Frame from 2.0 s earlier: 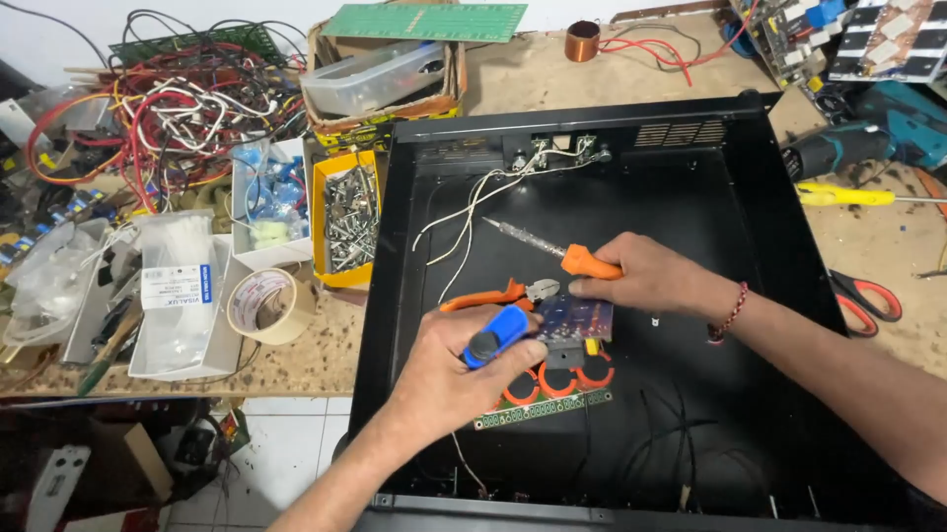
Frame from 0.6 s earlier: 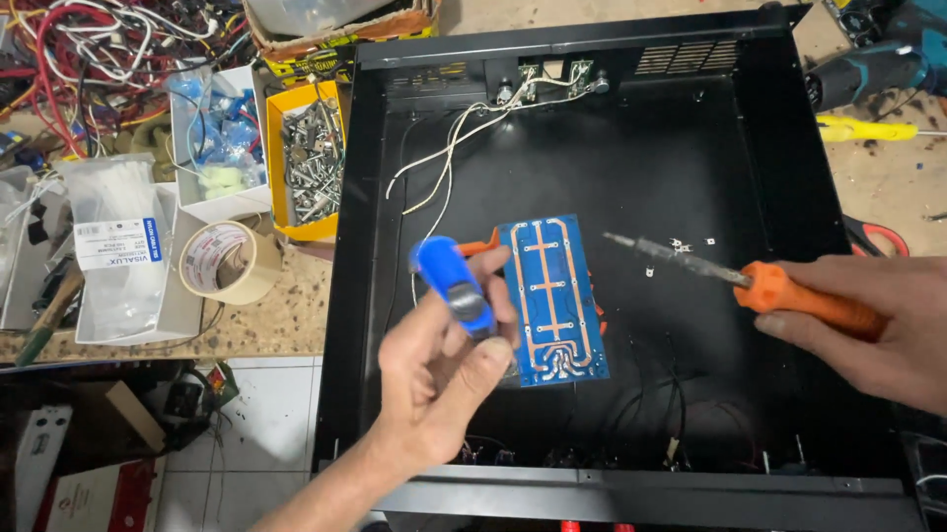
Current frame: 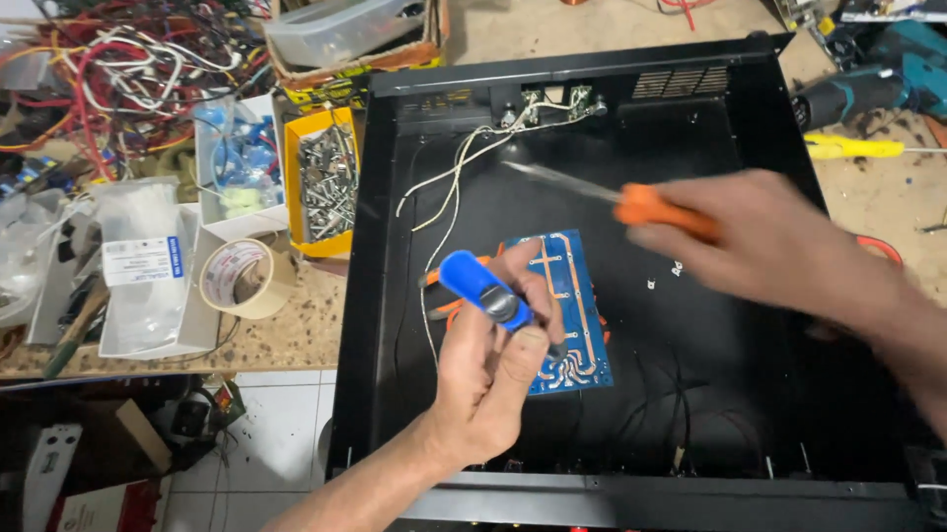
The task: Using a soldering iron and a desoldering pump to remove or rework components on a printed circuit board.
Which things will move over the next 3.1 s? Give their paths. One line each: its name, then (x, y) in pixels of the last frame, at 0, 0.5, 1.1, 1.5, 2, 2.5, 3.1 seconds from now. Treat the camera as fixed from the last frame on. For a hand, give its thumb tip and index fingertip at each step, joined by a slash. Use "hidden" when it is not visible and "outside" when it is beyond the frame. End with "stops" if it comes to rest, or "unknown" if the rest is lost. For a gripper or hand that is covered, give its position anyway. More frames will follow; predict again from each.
orange-handled soldering iron: (638, 205) (765, 381) (667, 177) (688, 204) (686, 211) (685, 211) (878, 211)
blue desoldering pump: (499, 303) (546, 309) (528, 340) (529, 338) (473, 331) (474, 305) (605, 371)
blue circuit board: (562, 310) (562, 310) (566, 313) (553, 306) (530, 303) (551, 300) (654, 300)
left hand: (535, 336)/(538, 258) (577, 344)/(565, 252) (575, 410)/(533, 257) (561, 399)/(539, 265) (526, 385)/(510, 280) (508, 368)/(535, 299) (650, 388)/(642, 304)
right hand: (638, 236)/(632, 206) (788, 412)/(767, 330) (656, 215)/(721, 227) (678, 240)/(739, 254) (679, 246)/(721, 257) (680, 245)/(734, 258) (844, 246)/outside

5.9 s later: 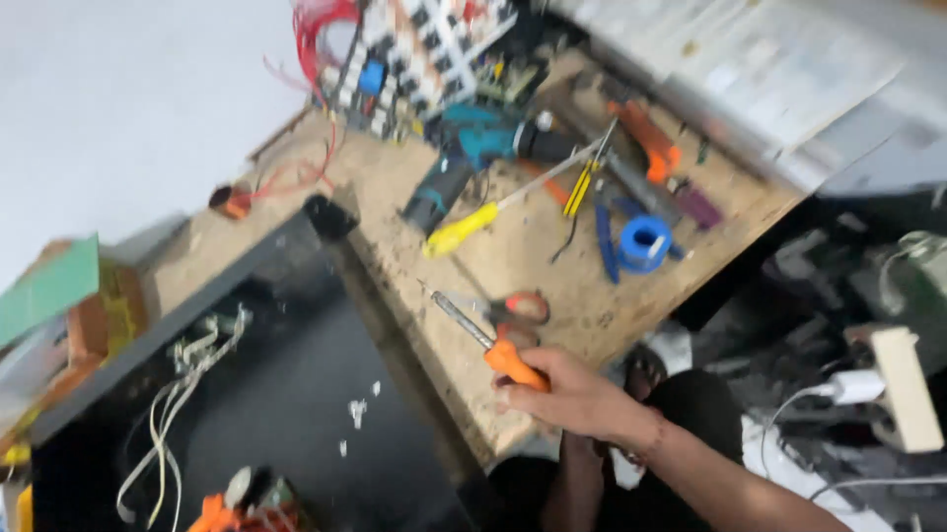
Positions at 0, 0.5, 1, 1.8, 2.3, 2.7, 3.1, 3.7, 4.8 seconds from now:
orange-handled soldering iron: (502, 356) (556, 239) (512, 237) (680, 258) (682, 370) (700, 408) (718, 366) (633, 350) (583, 255)
blue desoldering pump: hidden hidden outside (534, 410) (488, 297) (482, 288) (493, 284) (432, 323) (351, 376)
blue circuit board: hidden hidden (435, 396) (527, 328) (527, 338) (527, 338) (527, 338) (527, 338) (501, 333)
red and black scissors: (506, 310) (511, 255) (545, 231) (547, 216) stops
right hand: (499, 399)/(507, 399) (540, 269)/(538, 260) (499, 261)/(499, 261) (668, 300)/(653, 279) (687, 411)/(692, 377) (725, 437)/(700, 374) (752, 386)/(719, 327) (629, 384)/(646, 368) (554, 319)/(552, 313)

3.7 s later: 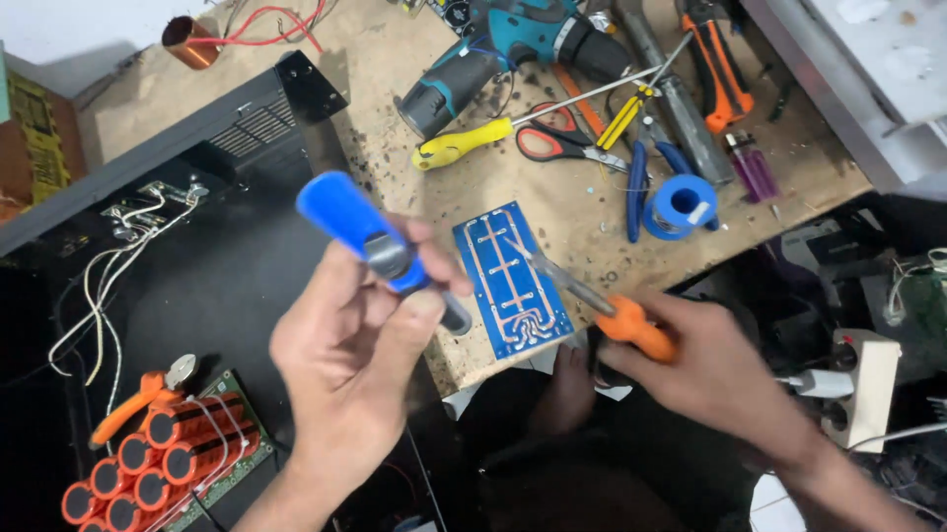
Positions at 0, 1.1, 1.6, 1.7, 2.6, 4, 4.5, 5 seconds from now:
orange-handled soldering iron: (621, 319) (601, 207) (613, 255) (606, 264) (689, 343) (691, 355) (687, 355) (684, 358)
blue desoldering pump: (397, 266) (277, 316) (462, 282) (468, 277) (468, 278) (476, 274) stops
blue circuit board: (512, 281) (478, 292) (512, 305) (512, 307) (453, 311) stops
left hand: (434, 293)/(429, 238) (313, 340)/(284, 268) (493, 304)/(489, 270) (503, 303)/(496, 269) (497, 307)/(485, 260) (500, 305)/(491, 256) stops
right hand: (608, 354)/(630, 341) (546, 274)/(546, 266) (570, 313)/(569, 298) (570, 317)/(569, 305) (722, 381)/(707, 315) (733, 408)/(703, 326) (739, 406)/(699, 334) (727, 406)/(696, 326)

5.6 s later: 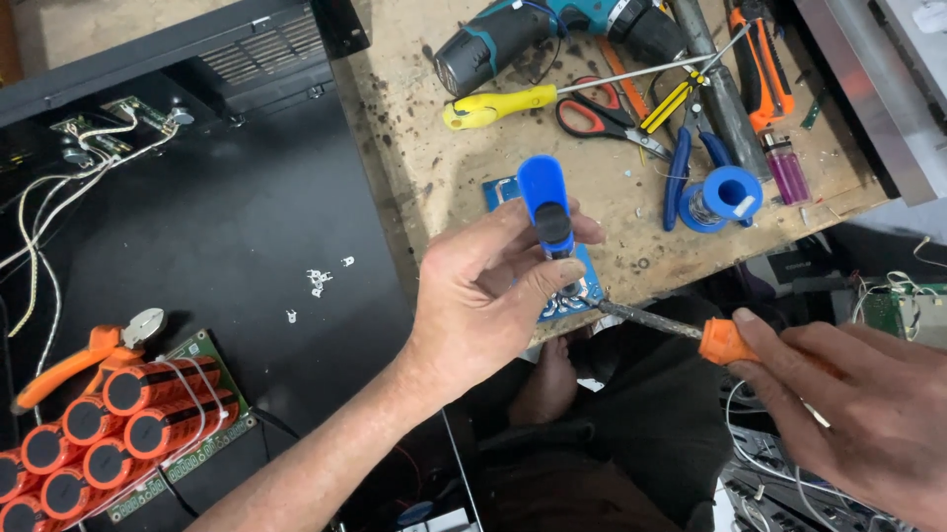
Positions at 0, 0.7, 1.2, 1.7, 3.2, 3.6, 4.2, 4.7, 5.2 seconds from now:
orange-handled soldering iron: (719, 340) (720, 342) (719, 342) (735, 332) (721, 341) (723, 350) (734, 358) stops
blue desoldering pump: (553, 232) (560, 241) (561, 243) (526, 218) (574, 168) (581, 190) (586, 192) (588, 190) (595, 193)
left hand: (578, 269)/(575, 209) (586, 278)/(591, 246) (593, 280)/(591, 252) (563, 249)/(552, 221) (604, 191)/(608, 148) (603, 225)/(621, 188) (609, 232)/(598, 202) (608, 229)/(597, 204) (618, 226)/(623, 208)
right hand: (765, 393)/(739, 320) (750, 379)/(742, 310) (750, 380)/(740, 311) (760, 367)/(760, 306) (768, 402)/(741, 333) (757, 401)/(742, 319) (776, 411)/(756, 346) stops

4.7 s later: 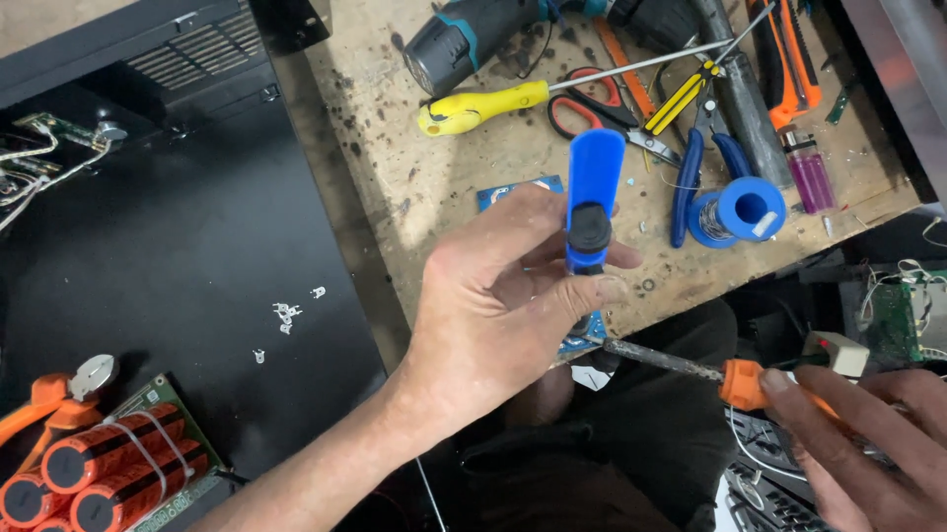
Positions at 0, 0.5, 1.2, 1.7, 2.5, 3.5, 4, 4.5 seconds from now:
blue desoldering pump: (587, 241) (597, 244) (439, 248) (476, 209) (580, 223) (586, 237) (577, 239) (448, 244)
left hand: (612, 285)/(600, 262) (624, 283)/(631, 266) (372, 153)/(528, 232) (458, 173)/(512, 141) (603, 261)/(609, 203) (610, 278)/(606, 243) (596, 269)/(595, 248) (410, 153)/(529, 248)
right hand: (796, 439)/(767, 382) (799, 447)/(771, 384) (785, 422)/(789, 358) (762, 435)/(751, 370) (762, 427)/(745, 370) (766, 420)/(752, 381) (778, 429)/(767, 391) (784, 435)/(784, 369)

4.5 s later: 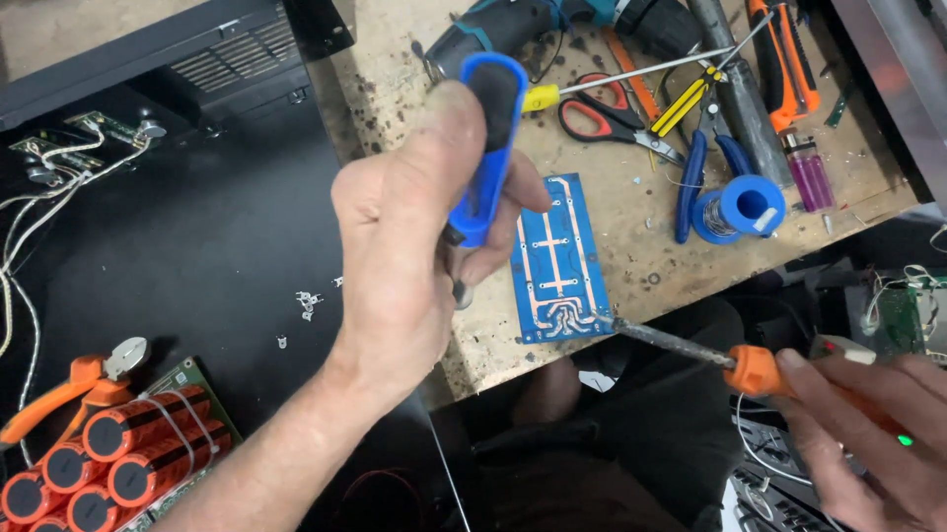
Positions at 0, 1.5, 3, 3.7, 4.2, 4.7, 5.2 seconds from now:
orange-handled soldering iron: (752, 371) (727, 371) (715, 371) (716, 372) (716, 373) (732, 375) (743, 370)
blue desoldering pump: (473, 207) (448, 189) (582, 221) (585, 223) (589, 221) (593, 223) (522, 163)
left hand: (448, 119)/(543, 218) (424, 158)/(471, 87) (602, 257)/(601, 193) (597, 255)/(604, 209) (601, 251)/(606, 225) (600, 255)/(613, 222) (545, 191)/(552, 158)
right hand: (785, 420)/(784, 354) (761, 431)/(751, 366) (758, 418)/(737, 362) (777, 408)/(740, 367) (775, 414)/(741, 368) (790, 416)/(765, 369) (795, 435)/(777, 370)

